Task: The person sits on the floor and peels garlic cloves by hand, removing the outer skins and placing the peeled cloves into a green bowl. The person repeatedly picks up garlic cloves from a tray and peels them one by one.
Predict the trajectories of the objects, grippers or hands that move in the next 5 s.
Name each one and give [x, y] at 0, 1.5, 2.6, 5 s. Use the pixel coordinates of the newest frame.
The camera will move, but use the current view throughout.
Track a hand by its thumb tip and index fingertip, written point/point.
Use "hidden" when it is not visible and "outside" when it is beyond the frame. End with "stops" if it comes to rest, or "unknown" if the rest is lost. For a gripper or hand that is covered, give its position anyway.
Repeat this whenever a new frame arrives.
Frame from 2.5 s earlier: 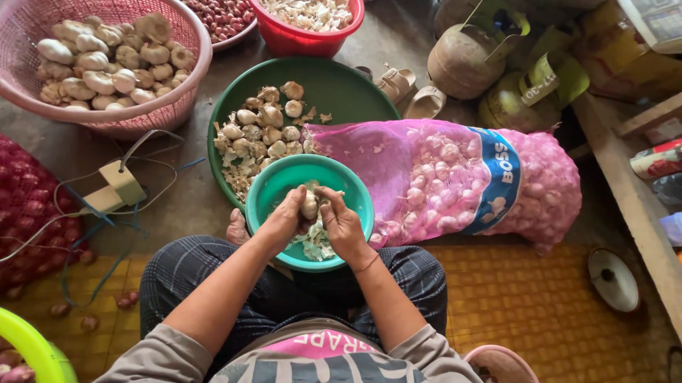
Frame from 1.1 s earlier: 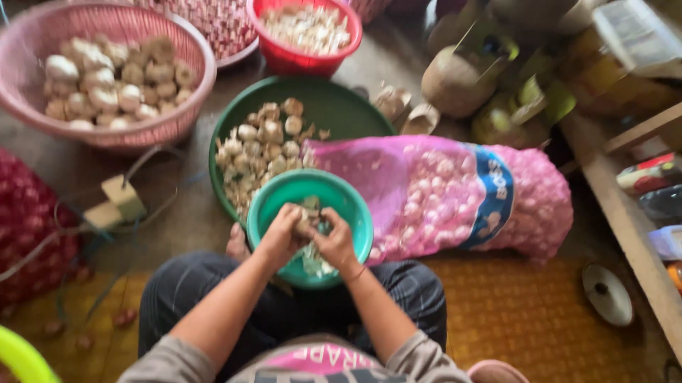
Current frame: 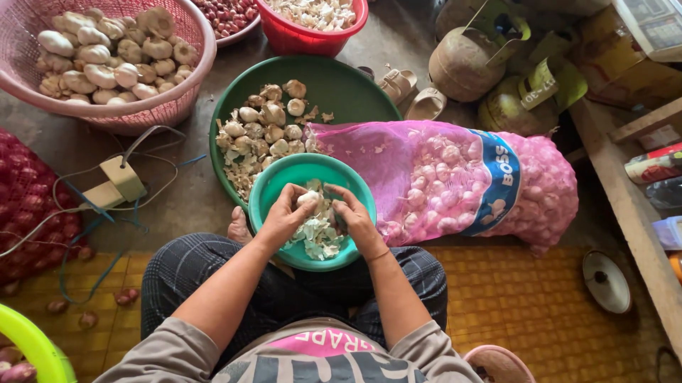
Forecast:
small knife with green handle: [338, 217] [330, 204] [330, 203] [337, 201]
left hand: [313, 201]/[309, 196] [307, 199]/[301, 193] [311, 202]/[303, 192] [220, 83]/[186, 62]
right hand: [336, 205]/[327, 191] [331, 206]/[323, 191] [332, 209]/[324, 192] [325, 205]/[326, 209]

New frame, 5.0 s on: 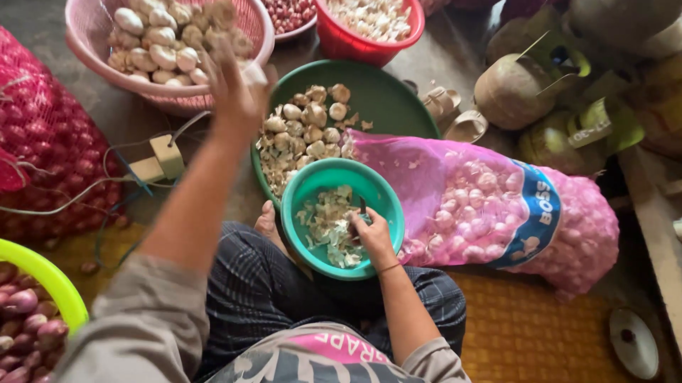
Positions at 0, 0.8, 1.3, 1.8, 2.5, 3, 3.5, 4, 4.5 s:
round white garlic bulb: hidden [270, 132] [337, 189] [330, 206] [337, 214] [341, 213] [352, 221] [340, 213] [333, 215]
small knife with green handle: [363, 211] [353, 222] [361, 205] [364, 221] hidden hidden [366, 203] [370, 206] [357, 213]
left hand: [273, 79]/[245, 55] [290, 144]/[286, 126] [328, 174]/[334, 182] [328, 192]/[338, 200] [344, 214]/[338, 212] [346, 217]/[335, 201] [350, 227]/[350, 209] [338, 209]/[349, 202] [334, 203]/[334, 205]
right hand: [351, 213]/[351, 216] [341, 222]/[341, 222] [341, 206]/[355, 188] [362, 208]/[362, 192] [351, 211]/[347, 213] [356, 203]/[347, 210] [370, 193]/[362, 192] [356, 206]/[357, 207] [337, 212]/[342, 211]

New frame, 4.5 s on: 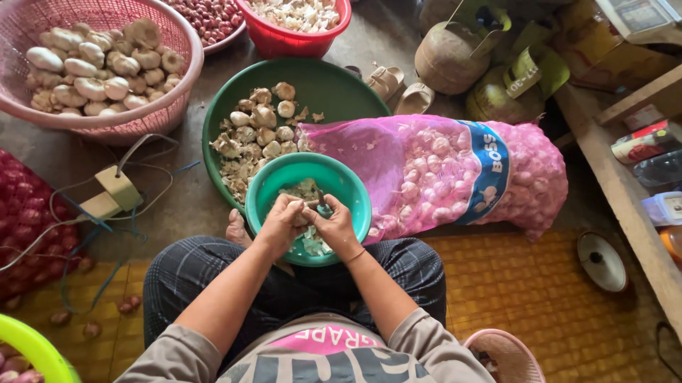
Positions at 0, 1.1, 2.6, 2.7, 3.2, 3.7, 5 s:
round white garlic bulb: [300, 212] [305, 202] [309, 202] [309, 201] [304, 201] [106, 67] [106, 67]
small knife with green handle: [323, 204] [333, 195] [341, 193] [337, 196] [331, 195] [330, 203] hidden
left hand: [300, 200]/[301, 202] [299, 193]/[308, 194] [305, 198]/[305, 192] [302, 196]/[305, 194] [304, 194]/[299, 193] [231, 122]/[211, 88] [309, 185]/[313, 182]
right hand: [304, 208]/[308, 206] [317, 199]/[316, 195] [327, 200]/[326, 198] [325, 202]/[324, 200] [320, 201]/[322, 201] [316, 208]/[314, 205] [328, 181]/[323, 175]

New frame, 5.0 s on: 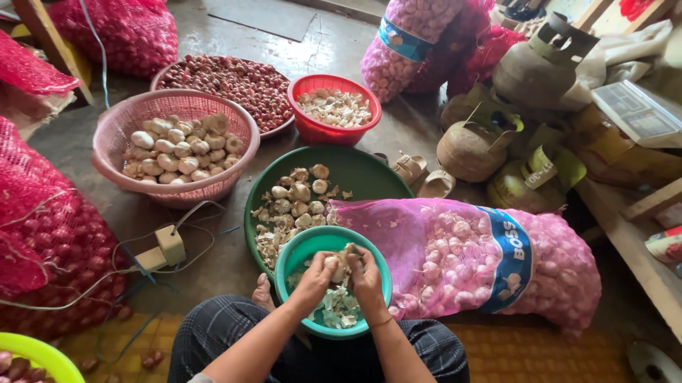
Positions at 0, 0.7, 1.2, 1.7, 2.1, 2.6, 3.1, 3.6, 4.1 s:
cream garlic bulb: [338, 266] [331, 271] [328, 266] [326, 283] [333, 277] [334, 283] [335, 282] [338, 283] [335, 277]
left hand: [333, 259]/[337, 257] [339, 268]/[335, 267] [322, 260]/[329, 255] [328, 266]/[333, 273] [341, 280]/[335, 267] [335, 271]/[336, 274] [344, 293]/[332, 267] [346, 300]/[338, 271] [344, 289]/[335, 265]
right hand: [351, 257]/[347, 251] [344, 266]/[339, 265] [350, 268]/[346, 260] [341, 276]/[341, 271] [347, 271]/[345, 270] [340, 272]/[341, 271] [338, 285]/[343, 272] [350, 273]/[349, 275] [352, 277]/[346, 275]

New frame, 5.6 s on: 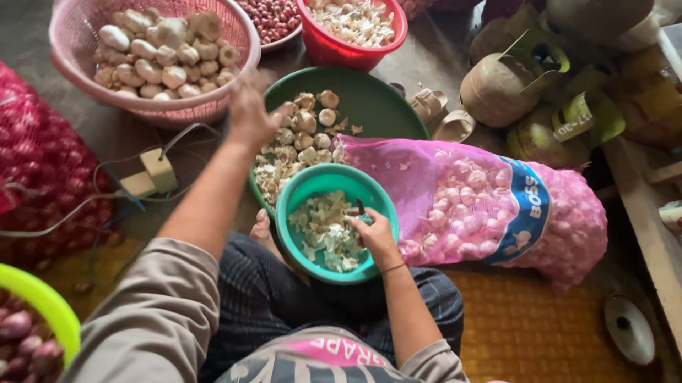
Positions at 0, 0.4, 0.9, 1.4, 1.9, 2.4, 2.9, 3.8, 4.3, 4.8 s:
large garlic bulb: [305, 121] [305, 125] [296, 143] [336, 195] [322, 202] [326, 211] [329, 214] [326, 211] [329, 211] [325, 221]
small knife with green handle: [362, 213] [354, 223] [360, 213] [360, 203] [361, 218] [347, 211] hidden hidden [366, 223] [352, 211]
left hand: [290, 112]/[272, 76] [302, 133]/[316, 117] [296, 130]/[290, 129] [341, 194]/[337, 177] [328, 200]/[323, 187] [320, 201]/[326, 200] [336, 216]/[326, 203] [320, 199]/[326, 207] [327, 201]/[336, 197] [321, 196]/[326, 200]
right hand: [351, 218]/[349, 212] [344, 226]/[339, 217] [341, 217]/[345, 203] [347, 201]/[350, 195] [359, 206]/[356, 189] [345, 218]/[344, 195] [343, 206]/[343, 201] [344, 205]/[342, 202] [368, 195]/[361, 192] [333, 209]/[335, 204]

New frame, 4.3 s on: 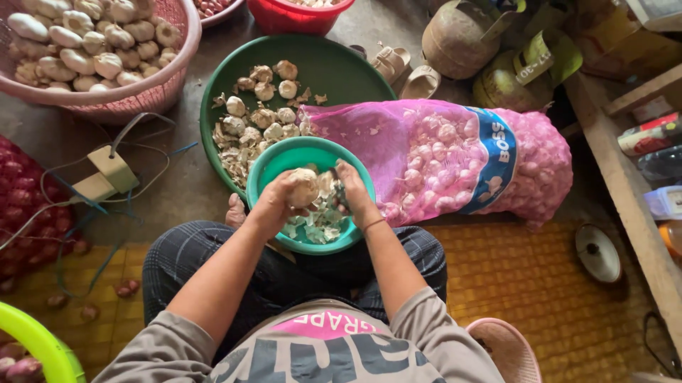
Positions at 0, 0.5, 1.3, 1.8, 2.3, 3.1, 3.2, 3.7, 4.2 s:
large garlic bulb: [302, 187] [299, 197] [303, 188] [307, 189] [311, 193] [315, 192] [311, 192] [318, 196] [308, 182]
small knife with green handle: [341, 194] [324, 184] [328, 191] [335, 190] [342, 187] [333, 175] stops
left hand: [298, 177]/[306, 171] [292, 174]/[298, 177] [312, 189]/[303, 175] [313, 192]/[304, 174] [313, 193]/[309, 175] [320, 204]/[313, 176] [322, 207]/[310, 181] [322, 216]/[312, 178] [315, 192]/[307, 169]
right hand: [339, 165]/[332, 163] [305, 185]/[306, 179] [325, 196]/[321, 177] [331, 195]/[324, 174] [340, 176]/[331, 166] [321, 186]/[322, 177] [319, 184]/[320, 179] [323, 182]/[322, 179] [318, 188]/[318, 175]

